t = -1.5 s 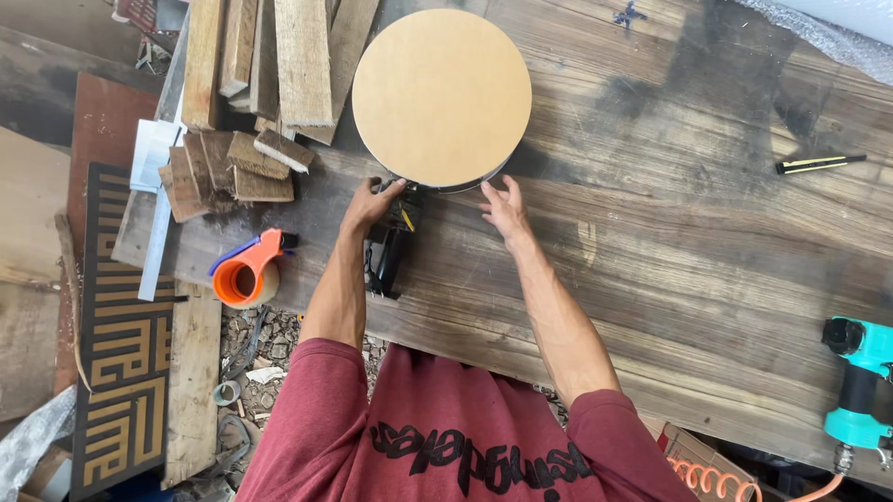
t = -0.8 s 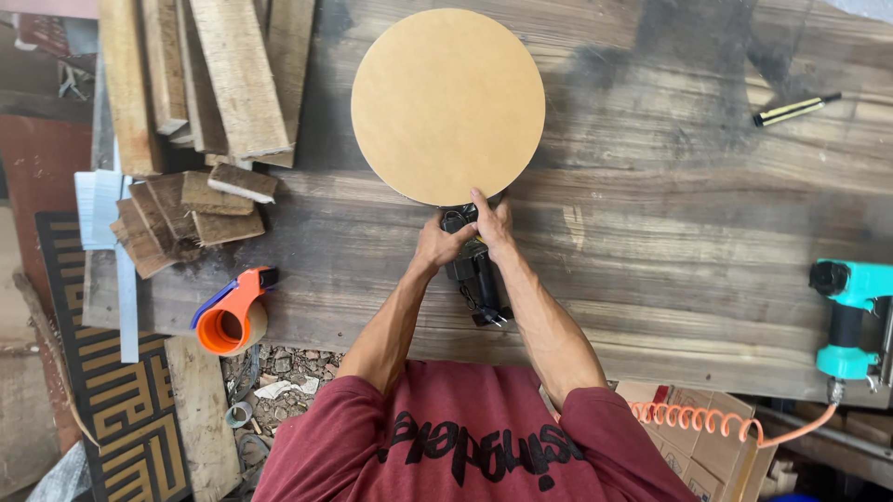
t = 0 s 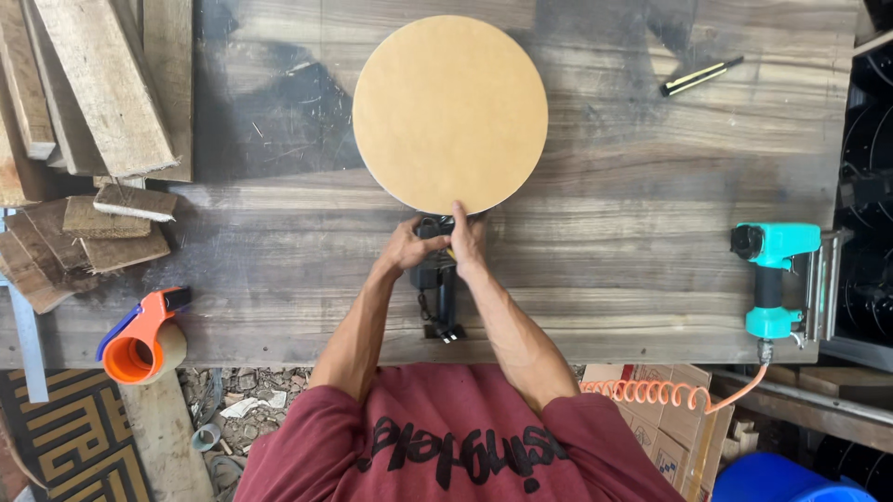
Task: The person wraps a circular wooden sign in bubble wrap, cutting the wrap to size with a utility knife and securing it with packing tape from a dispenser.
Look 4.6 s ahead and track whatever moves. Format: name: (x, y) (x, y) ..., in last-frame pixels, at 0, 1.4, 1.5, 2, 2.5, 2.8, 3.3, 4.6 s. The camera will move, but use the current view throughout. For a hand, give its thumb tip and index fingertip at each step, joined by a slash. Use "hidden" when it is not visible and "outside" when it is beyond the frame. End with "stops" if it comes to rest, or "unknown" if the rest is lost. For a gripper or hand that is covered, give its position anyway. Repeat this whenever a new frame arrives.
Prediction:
round wooden sign with black bracket: (449, 116) (272, 117) stops
left hand: (455, 237)/(441, 223) (442, 114)/(415, 81) (457, 84)/(435, 51) outside outside outside (452, 20)/(453, 14) (437, 70)/(420, 37)
right hand: (454, 195)/(481, 193) (493, 96)/(507, 87) (517, 65)/(531, 53) outside outside outside (543, 30)/(545, 31) (544, 66)/(556, 53)

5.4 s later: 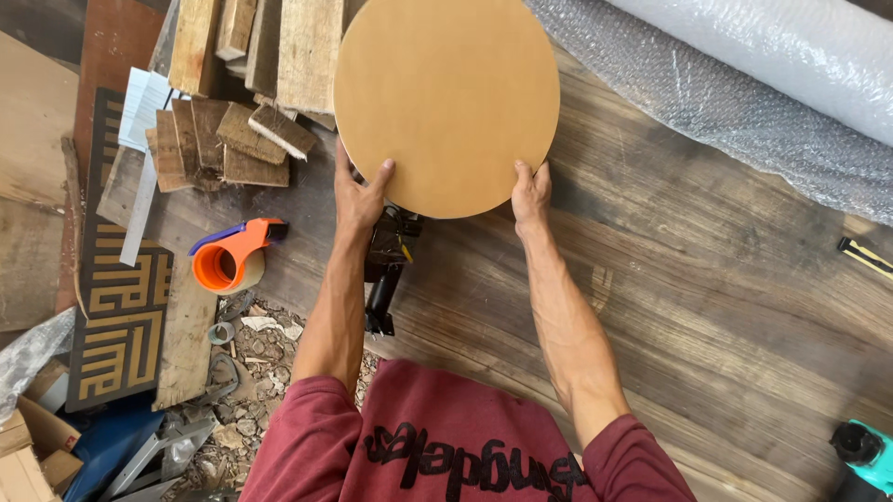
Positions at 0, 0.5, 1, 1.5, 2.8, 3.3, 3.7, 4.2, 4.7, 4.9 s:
round wooden sign with black bracket: (446, 100) (381, 86) (369, 85) (428, 116) stops
roll of bubble wrap: (760, 59) (760, 59) (760, 59) (760, 59) (786, 71) (742, 54) (795, 64) (797, 72) (789, 63) (789, 71)
yellow and black utility knife: (868, 258) (868, 258) (868, 258) (868, 258) (868, 258) (868, 258) (868, 258) (879, 258) (849, 250) (790, 226)
left hand: (390, 156)/(335, 131) (347, 169)/(259, 131) (346, 175)/(255, 145) (559, 187)/(543, 148) (671, 186)/(657, 178) (767, 166)/(790, 96) (800, 230)/(828, 187) (853, 211)/(837, 201) (786, 254)/(802, 224) (736, 177)/(732, 146)
right hand: (512, 158)/(522, 154) (394, 126)/(424, 113) (379, 128)/(409, 105) (681, 156)/(719, 141) unknown

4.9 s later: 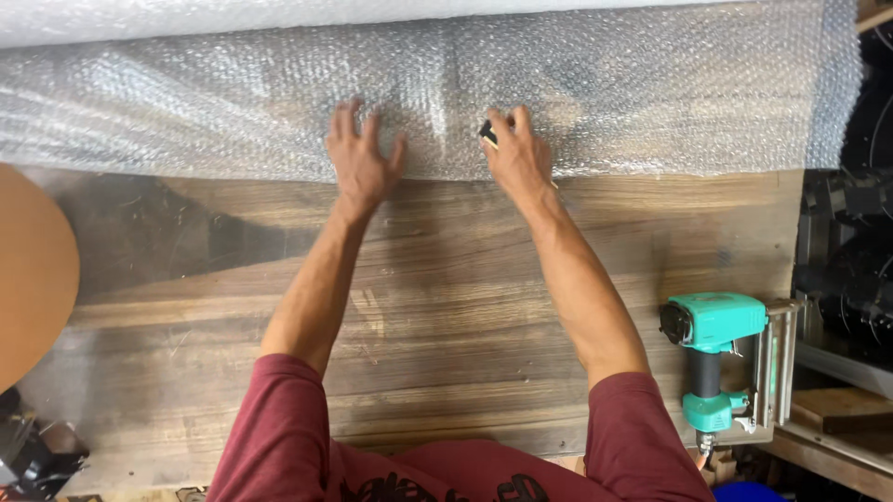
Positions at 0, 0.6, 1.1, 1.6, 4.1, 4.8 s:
roll of bubble wrap: (377, 17) (401, 18) (374, 32) (322, 55) outside outside
yellow and black utility knife: (511, 151) (520, 212) (527, 232) (414, 87) (443, 14) (359, 199)
left hand: (415, 140)/(392, 112) (394, 195)/(346, 153) (401, 179)/(350, 134) (411, 228)/(366, 176) (382, 303)/(342, 241) (191, 250)/(161, 241)
right hand: (483, 143)/(488, 114) (478, 195)/(482, 178) (472, 217)/(481, 200) (392, 84)/(400, 58) outside (349, 203)/(344, 172)

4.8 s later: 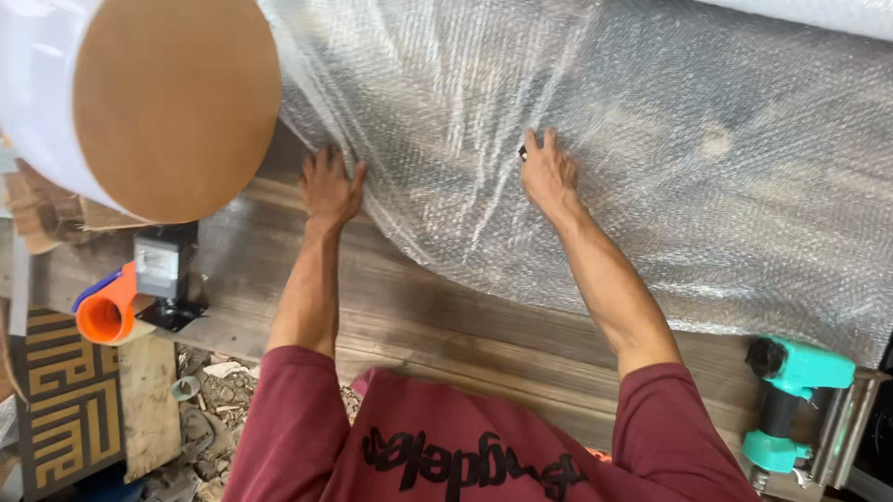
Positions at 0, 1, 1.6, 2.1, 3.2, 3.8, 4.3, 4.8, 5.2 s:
round wooden sign with black bracket: (170, 100) (189, 100) (136, 96) (270, 77) (558, 146) (556, 157) (556, 170) stops
roll of bubble wrap: (698, 28) (698, 28) (698, 28) (698, 28) (698, 28) (698, 28) (381, 138) stops
yellow and black utility knife: (533, 162) (315, 235) (231, 241) stops
left hand: (367, 163)/(339, 149) (135, 195)/(33, 151) outside (199, 148)/(206, 143) (496, 202)/(495, 208) (472, 202)/(449, 219) (328, 202)/(294, 197) (411, 220)/(386, 189) (427, 248)/(406, 207)
right hand: (518, 164)/(522, 137) (283, 177)/(293, 174) (236, 169)/(233, 172) (350, 123)/(363, 104) (648, 106)/(667, 92) (636, 123)/(651, 117) (479, 211)/(501, 166) (468, 221)/(480, 177) (517, 272)/(559, 239)

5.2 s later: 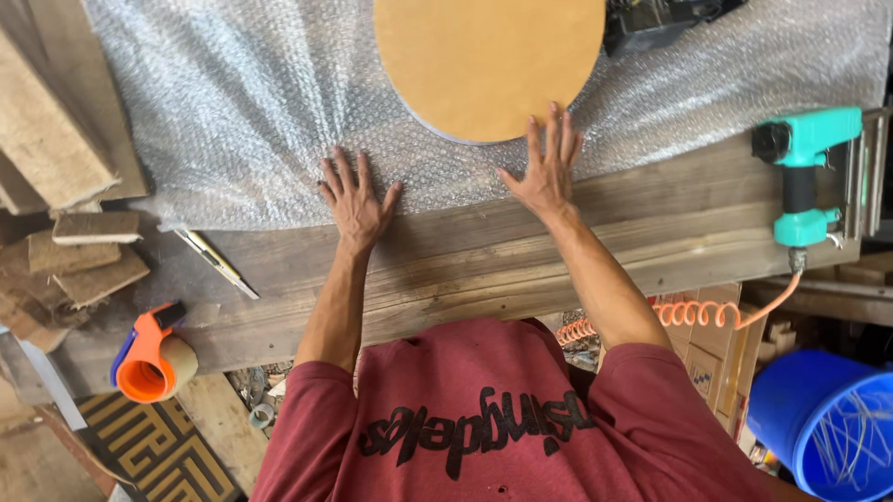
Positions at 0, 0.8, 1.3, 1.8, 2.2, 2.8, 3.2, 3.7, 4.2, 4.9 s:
round wooden sign with black bracket: (488, 49) (488, 49) (488, 49) (496, 31) (496, 39) (494, 26) (486, 20) stops
roll of bubble wrap: (307, 91) (335, 115) (324, 112) outside stops
yellow and black utility knife: (218, 262) (218, 262) (218, 262) (218, 262) (218, 262) (218, 262) (210, 249) (205, 255) (344, 127) outside
left hand: (404, 185)/(365, 154) (469, 199)/(458, 181) (462, 143)/(452, 151) (526, 113)/(493, 66) (523, 113)/(479, 65) (399, 148)/(355, 124) (258, 260)/(223, 255) (258, 262)/(256, 258) (330, 149)/(337, 139) outside
right hand: (499, 170)/(526, 117) (567, 159)/(566, 156) (575, 115)/(579, 115) (579, 157)/(588, 147) (600, 87)/(628, 26) (598, 62)/outside (378, 162)/(360, 128) (266, 254)/(254, 221) (372, 85)/(335, 131) outside

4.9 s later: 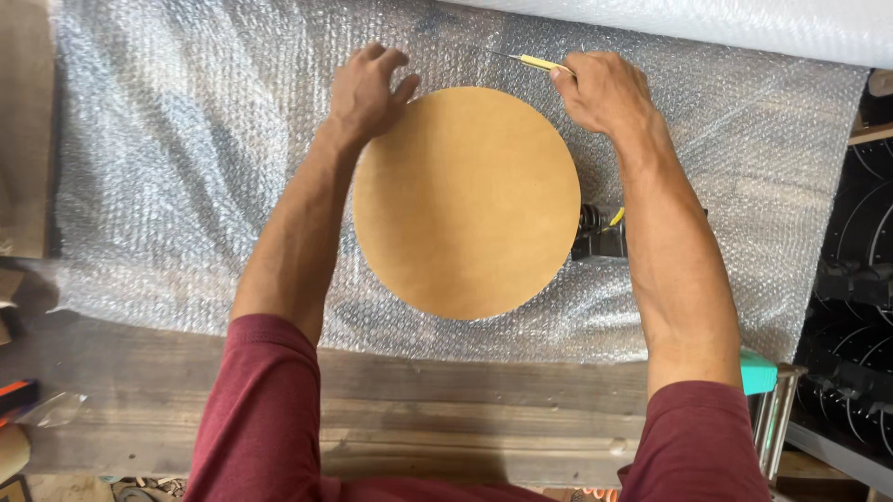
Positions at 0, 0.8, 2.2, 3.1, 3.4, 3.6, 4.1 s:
yellow and black utility knife: (547, 66) (496, 34) (578, 55) (664, 81) (685, 78) (703, 83) (743, 84)
left hand: (422, 77)/(408, 58) (446, 80)/(429, 24) (439, 84)/(420, 21) (609, 131)/(620, 57) (608, 129)/(614, 53) stops
right hand: (553, 79)/(567, 86) (508, 45)/(505, 44) (585, 60)/(580, 62) (664, 84)/(660, 83) (681, 86)/(677, 86) (701, 89)/(695, 89) (738, 93)/(733, 89)

